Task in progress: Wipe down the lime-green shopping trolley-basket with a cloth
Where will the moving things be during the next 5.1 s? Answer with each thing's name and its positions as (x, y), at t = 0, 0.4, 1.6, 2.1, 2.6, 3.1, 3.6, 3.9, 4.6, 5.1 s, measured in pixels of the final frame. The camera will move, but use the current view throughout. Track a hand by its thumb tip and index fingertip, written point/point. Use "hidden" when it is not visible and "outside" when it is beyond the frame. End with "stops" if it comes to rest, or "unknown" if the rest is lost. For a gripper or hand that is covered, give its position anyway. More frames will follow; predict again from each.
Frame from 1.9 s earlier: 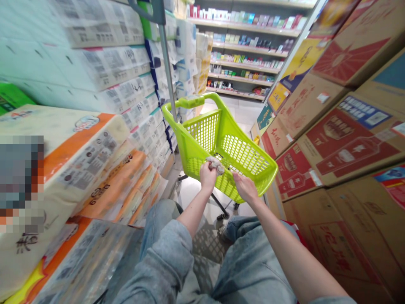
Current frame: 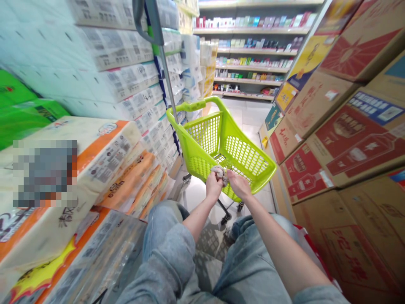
lime-green shopping trolley-basket: (222, 152) (219, 149) (213, 143) (209, 144) (211, 145) (215, 144) (214, 143) (214, 142) (212, 143) (211, 144)
crumpled grey cloth: (220, 173) (204, 164) (207, 160) (206, 164) (210, 166) (210, 163) (211, 163) (218, 168) (209, 163) (214, 169)
left hand: (220, 179)/(220, 177) (206, 168)/(205, 165) (209, 161)/(209, 161) (207, 164)/(209, 165) (208, 167)/(209, 169) (212, 167)/(214, 167) (208, 162)/(209, 159) (218, 169)/(219, 168) (207, 164)/(207, 162) (212, 170)/(212, 168)
right hand: (227, 171)/(224, 175) (229, 168)/(226, 171) (222, 163)/(224, 169) (223, 165)/(225, 172) (227, 165)/(230, 172) (228, 164)/(231, 171) (229, 163)/(231, 170) (228, 163)/(231, 170) (227, 165)/(230, 171) (224, 165)/(227, 171)

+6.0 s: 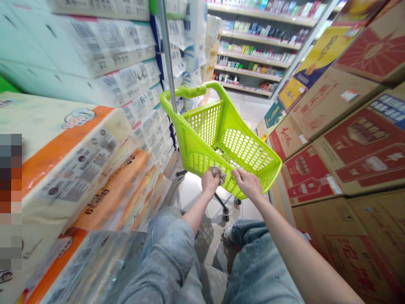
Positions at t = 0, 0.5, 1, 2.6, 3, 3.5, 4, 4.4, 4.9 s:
lime-green shopping trolley-basket: (221, 146) (225, 148) (229, 149) (233, 152) (232, 152) (231, 153) (231, 152) stops
crumpled grey cloth: (218, 174) (219, 172) (224, 179) hidden (217, 167) (225, 166) (219, 153) (214, 142) (223, 154)
left hand: (218, 173)/(217, 173) (221, 170)/(218, 169) (227, 179)/(224, 178) unknown
right hand: (234, 171)/(234, 175) (247, 168)/(233, 175) (246, 177)/(245, 187) (252, 182)/(252, 194) (253, 181)/(252, 192) (253, 182)/(253, 193) (254, 183)/(254, 195) (256, 180)/(257, 192) (262, 177)/(262, 187)

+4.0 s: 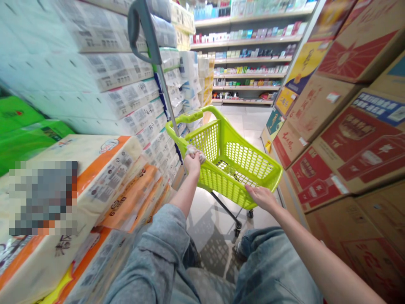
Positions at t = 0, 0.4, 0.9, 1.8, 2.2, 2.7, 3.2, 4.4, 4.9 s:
crumpled grey cloth: (212, 162) (206, 153) (216, 163) (207, 160) (191, 159) (200, 171) (223, 176) (199, 182) (209, 186)
right hand: (246, 186)/(251, 198) (248, 183)/(254, 196) (254, 180)/(259, 191) (237, 166)/(240, 175) (236, 166)/(240, 176) (235, 168)/(239, 177) (239, 167)/(241, 177) (240, 171)/(242, 177) (240, 170)/(242, 176)

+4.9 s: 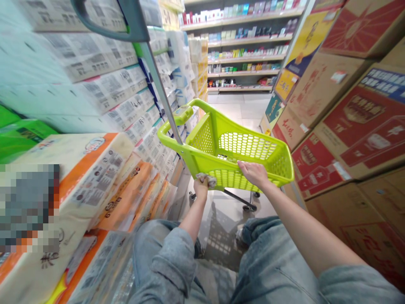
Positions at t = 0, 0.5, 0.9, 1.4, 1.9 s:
crumpled grey cloth: (207, 180) (219, 176) (222, 178) (219, 177) (208, 191)
left hand: (206, 177)/(207, 179) (221, 174)/(220, 177) (222, 184)/(224, 180) (218, 181)/(219, 178) (205, 196)/(207, 194)

